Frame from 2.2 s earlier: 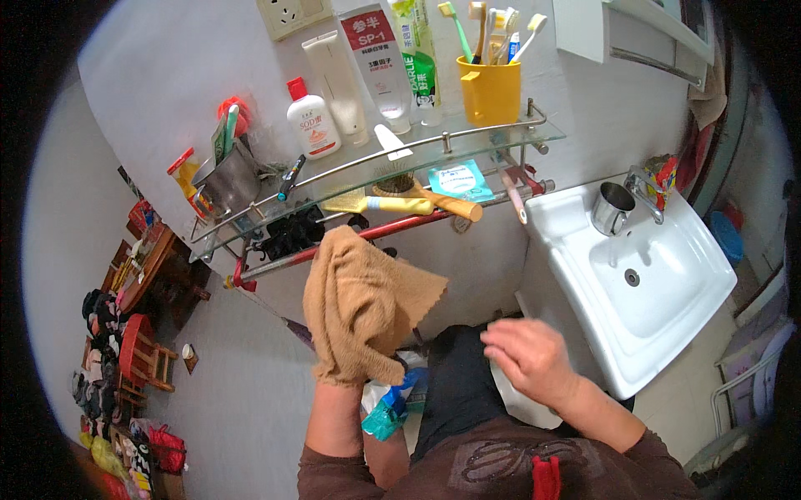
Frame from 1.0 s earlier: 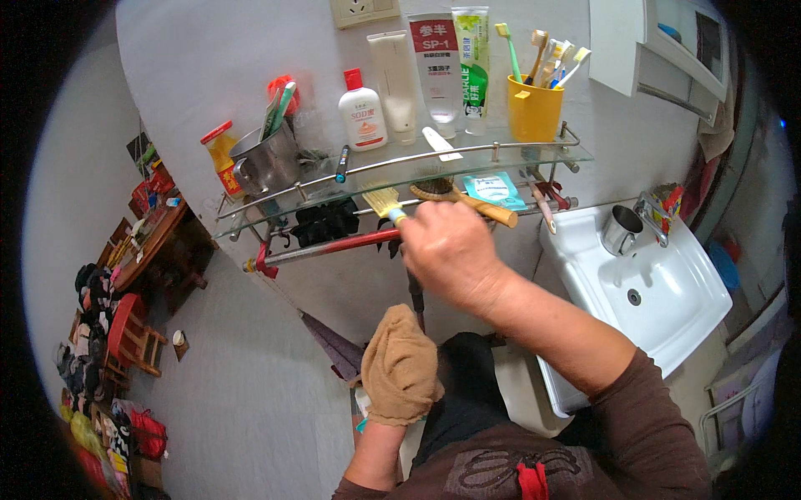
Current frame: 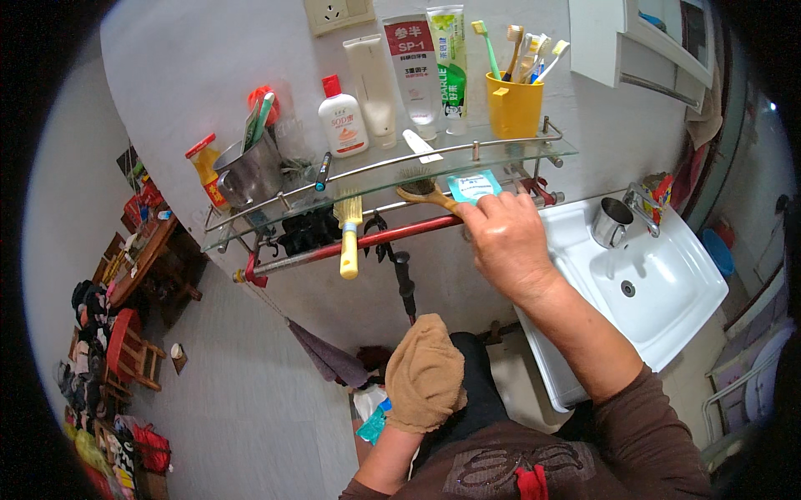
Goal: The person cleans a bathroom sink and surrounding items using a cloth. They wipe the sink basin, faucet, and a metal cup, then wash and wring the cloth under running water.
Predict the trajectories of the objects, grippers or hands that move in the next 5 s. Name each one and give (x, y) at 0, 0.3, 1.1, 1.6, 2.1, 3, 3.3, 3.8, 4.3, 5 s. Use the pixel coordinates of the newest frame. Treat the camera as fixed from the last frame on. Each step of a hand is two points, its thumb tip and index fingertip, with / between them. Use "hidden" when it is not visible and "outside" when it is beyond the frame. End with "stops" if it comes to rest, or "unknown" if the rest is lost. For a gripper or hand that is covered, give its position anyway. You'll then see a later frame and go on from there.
tan cleaning cloth: (425, 372) (430, 381) (446, 373) (439, 362) (448, 356) (423, 353) (403, 362) (399, 371) stops
wooden hairbrush: (441, 200) (394, 222) (379, 229) stops
light blue sachet: (474, 186) (474, 186) (463, 203) (493, 258) (475, 299) (478, 322) (441, 307) (331, 235) (328, 232) (314, 191)
left hand: (456, 368)/(442, 334) (468, 368)/(463, 337) (477, 373)/(467, 340) (470, 354)/(467, 327) (479, 350)/(461, 335) (439, 339)/(433, 320) (423, 346)/(420, 334) (408, 350)/(399, 333) (412, 357)/(401, 348) (425, 364)/(419, 359)
right hand: (476, 232)/(469, 209) (396, 268)/(406, 258) (485, 233)/(476, 216) (520, 263)/(517, 263) (492, 324)/(491, 324) (501, 318)/(501, 313) (491, 303)/(483, 289) (374, 255)/(354, 237) (362, 251)/(349, 236) (343, 231)/(331, 210)

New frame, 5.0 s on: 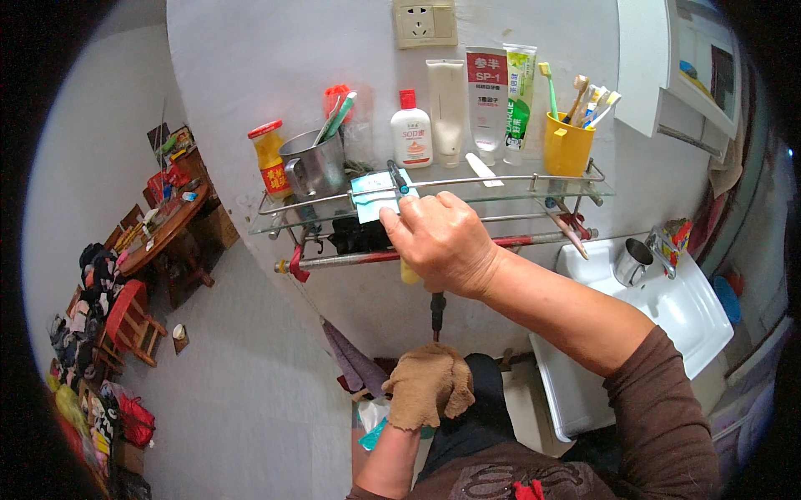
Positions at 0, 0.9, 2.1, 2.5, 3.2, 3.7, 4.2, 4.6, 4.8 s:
tan cleaning cloth: (428, 385) (473, 356) (498, 273) (535, 254) (515, 251) (480, 280) (490, 343) (512, 351) (515, 353)
pink toothbrush: (568, 231) (556, 226) (612, 324) (612, 328) (615, 327) (600, 288) (569, 226) (558, 176) (539, 176)
left hand: (451, 377)/(445, 372) (484, 353)/(495, 318) (530, 271)/(528, 243) (554, 249)/(554, 235) (544, 255)/(545, 226) (513, 276)/(513, 258) (509, 337)/(508, 327) (541, 356)/(535, 350) (544, 357)/(541, 352)
right hand: (405, 237)/(397, 216) (572, 247)/(579, 238) (627, 351)/(628, 339) (624, 353)/(626, 342) (624, 353)/(628, 342) (613, 317)/(619, 300) (603, 258)/(607, 235) (579, 205)/(586, 192) (561, 198)/(566, 191)

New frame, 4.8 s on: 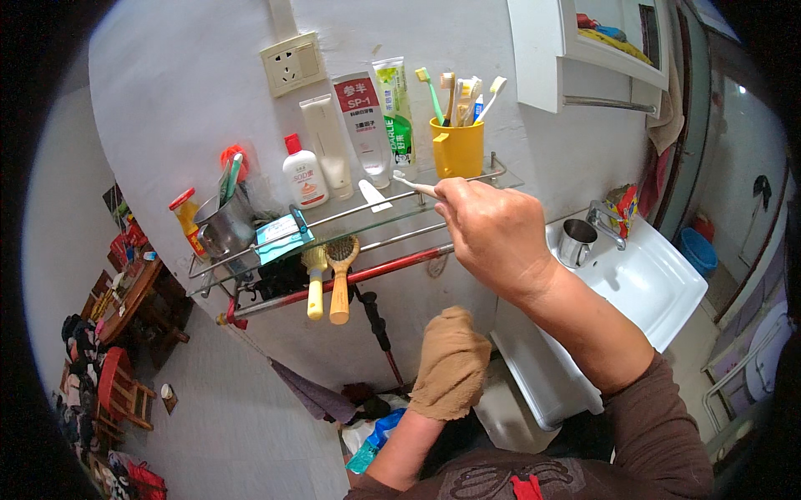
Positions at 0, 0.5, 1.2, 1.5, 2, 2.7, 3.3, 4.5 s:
tan cleaning cloth: (451, 364) (451, 365) (453, 335) (462, 336) (491, 274) (448, 272) (505, 254) (484, 237)
pink toothbrush: (423, 189) (409, 180) (413, 187) stops
left hand: (483, 362)/(478, 359) (481, 360)/(478, 355) (486, 326)/(479, 318) (487, 334)/(488, 311) (483, 346)/(476, 332) (475, 333)/(469, 329) (480, 333)/(479, 328) (475, 325)/(470, 319)
right hand: (446, 207)/(450, 198) (411, 192)/(420, 172) (441, 368)/(443, 348) (470, 322)/(469, 305) (475, 268)/(478, 250) (430, 261)/(432, 254) (493, 230)/(492, 213) (477, 225)/(476, 218)

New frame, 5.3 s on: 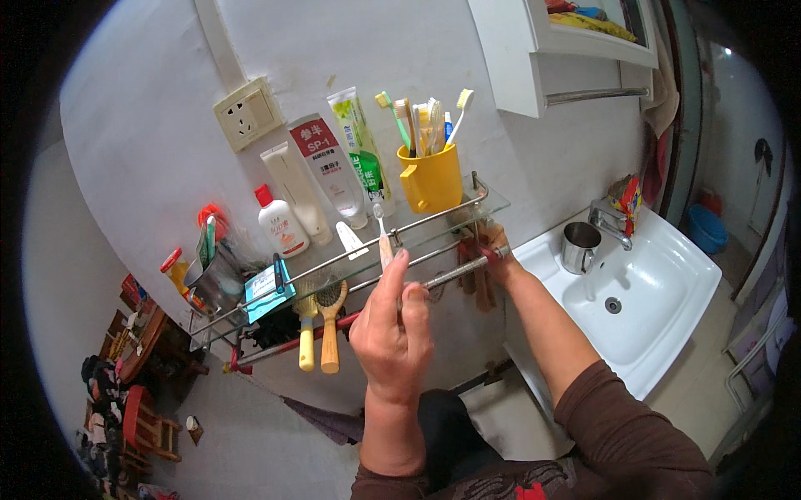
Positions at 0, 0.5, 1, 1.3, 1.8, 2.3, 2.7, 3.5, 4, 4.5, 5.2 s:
tan cleaning cloth: (477, 256) (477, 257) (478, 258) (478, 259) (479, 258) (480, 257) (478, 258) (491, 274) (485, 252) (484, 269) (502, 241)
pink toothbrush: (386, 246) (393, 272) (393, 272) (391, 273) (373, 260) (365, 246) stops
left hand: (413, 287)/(400, 259) (402, 323)/(380, 292) (396, 322)/(392, 298) (393, 324)/(383, 297) (356, 315)/(355, 272) (359, 274)/(356, 246) (371, 268)/(343, 242) (462, 311)/(456, 287) (438, 292)/(437, 274) stops
right hand: (465, 240)/(460, 230) (462, 239)/(459, 231) (461, 240)/(459, 233) (462, 240)/(462, 233) (465, 241)/(462, 228) (464, 240)/(459, 227) (467, 242)/(462, 229) (481, 239)/(472, 233) (473, 239)/(467, 233) (476, 234)/(465, 228) (483, 226)/(481, 222)

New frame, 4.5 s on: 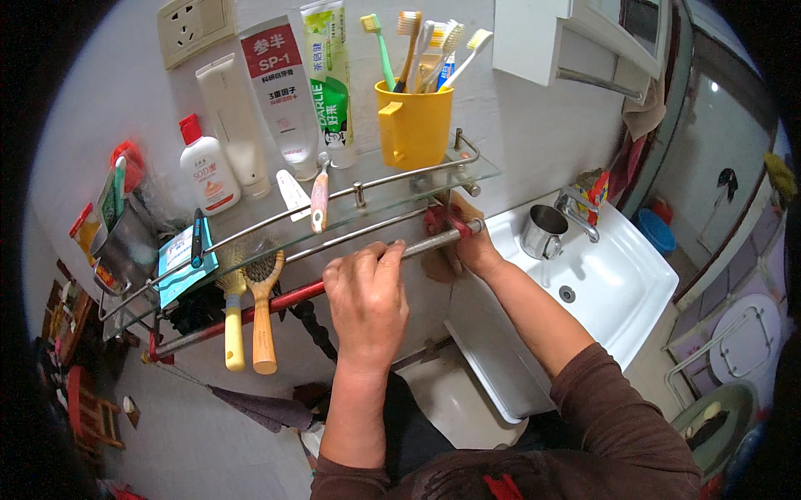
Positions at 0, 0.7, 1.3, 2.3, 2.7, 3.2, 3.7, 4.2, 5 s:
tan cleaning cloth: (446, 244) (472, 215) (501, 242) (397, 262) (407, 236) (426, 264) (413, 238) (414, 254) (451, 319)
left hand: (395, 267)/(399, 247) (391, 268)/(396, 248) (391, 313)/(392, 293) (415, 251)/(416, 222) (439, 232)/(439, 206) (455, 243)/(439, 219) (442, 219)/(437, 197) (446, 224)/(431, 210) (483, 328)/(486, 291)
right hand: (442, 203)/(427, 195) (453, 195)/(450, 190) (506, 220)/(497, 215) (492, 354)/(496, 350) (489, 356)/(500, 356) (489, 356)/(497, 355) (487, 356)/(492, 353) (488, 355)/(493, 352) (490, 301)/(475, 295)

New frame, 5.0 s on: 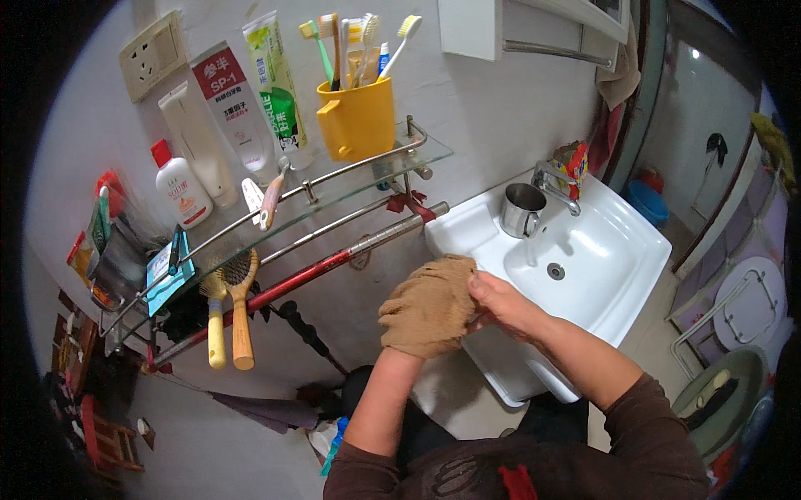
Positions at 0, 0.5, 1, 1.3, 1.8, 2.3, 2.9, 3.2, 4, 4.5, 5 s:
tan cleaning cloth: (431, 306) (422, 313) (406, 253) (404, 251) (432, 175) (428, 209) (363, 255) (438, 247) (431, 290) (486, 423) (483, 412)
left hand: (465, 312)/(464, 275) (451, 333)/(442, 300) (386, 307)/(381, 303) (374, 290)/(371, 283) (374, 251)/(365, 207) (356, 262)/(351, 216) (339, 294)/(328, 272) (335, 286)/(330, 265) (394, 329)/(378, 307) (470, 420)/(466, 421) (470, 414)/(460, 415)
right hand: (466, 284)/(454, 280) (458, 251)/(445, 259) (415, 186)/(412, 191) (421, 187)/(418, 186) (401, 214)/(401, 199) (433, 194)/(437, 186) (374, 295)/(375, 286) (441, 254)/(443, 244) (436, 285)/(424, 278) (494, 418)/(490, 412) (491, 420)/(492, 417)

